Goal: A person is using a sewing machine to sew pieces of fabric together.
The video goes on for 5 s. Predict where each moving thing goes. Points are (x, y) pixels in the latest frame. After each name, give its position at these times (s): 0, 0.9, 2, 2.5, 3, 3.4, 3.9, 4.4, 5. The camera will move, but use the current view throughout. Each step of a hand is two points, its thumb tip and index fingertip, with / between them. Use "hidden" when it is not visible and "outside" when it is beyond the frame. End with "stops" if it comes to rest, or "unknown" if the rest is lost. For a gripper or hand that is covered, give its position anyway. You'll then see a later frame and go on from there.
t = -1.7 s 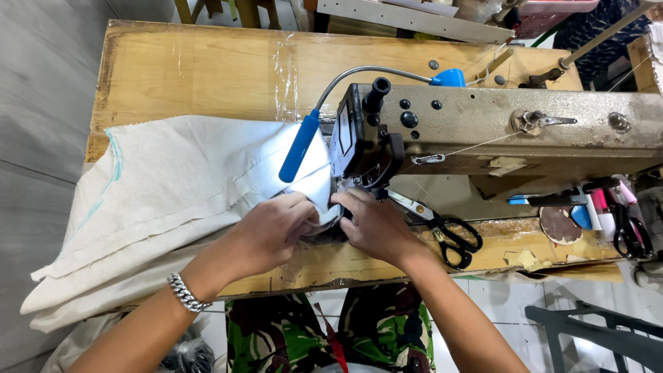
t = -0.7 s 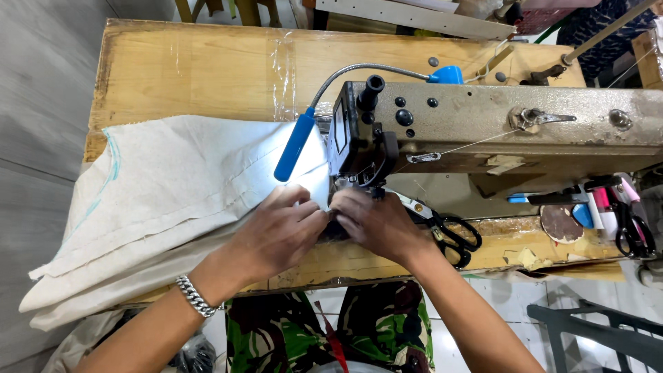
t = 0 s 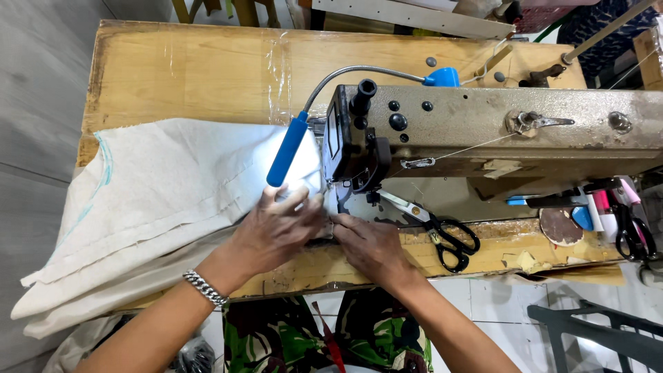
off-white fabric garment: (163, 210) (165, 208) (159, 210) (160, 211) (172, 222) stops
left hand: (302, 226)/(317, 216) (314, 225)/(320, 219) (297, 223)/(283, 208) (273, 218)/(273, 215) (295, 214)/(294, 202) (293, 205)/(288, 207) (301, 210)/(301, 211) (296, 221)/(297, 223) (299, 228)/(300, 224)
right hand: (341, 235)/(330, 228) (341, 232)/(331, 227) (342, 215)/(332, 212) (321, 220)/(318, 199) (321, 220)/(319, 221) (333, 213)/(335, 212) (333, 230)/(328, 217) (336, 228)/(332, 224) (328, 225)/(329, 228)

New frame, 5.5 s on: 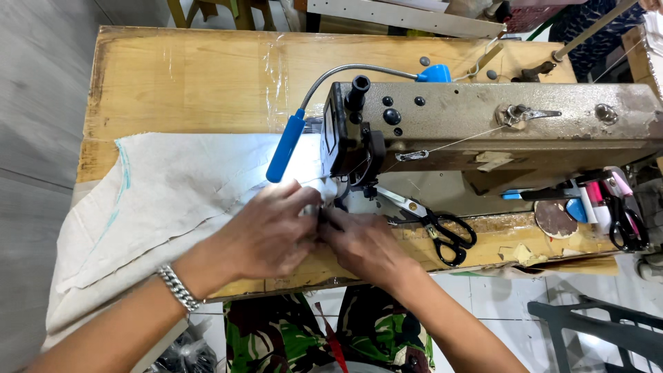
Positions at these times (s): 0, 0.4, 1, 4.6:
off-white fabric garment: (172, 216) (173, 212) (175, 207) (120, 211)
left hand: (314, 239)/(316, 231) (301, 234)/(322, 214) (302, 225)/(320, 219) (234, 198)/(246, 185)
right hand: (327, 235)/(326, 236) (341, 237)/(332, 234) (336, 239)/(328, 237) (621, 197)/(610, 202)

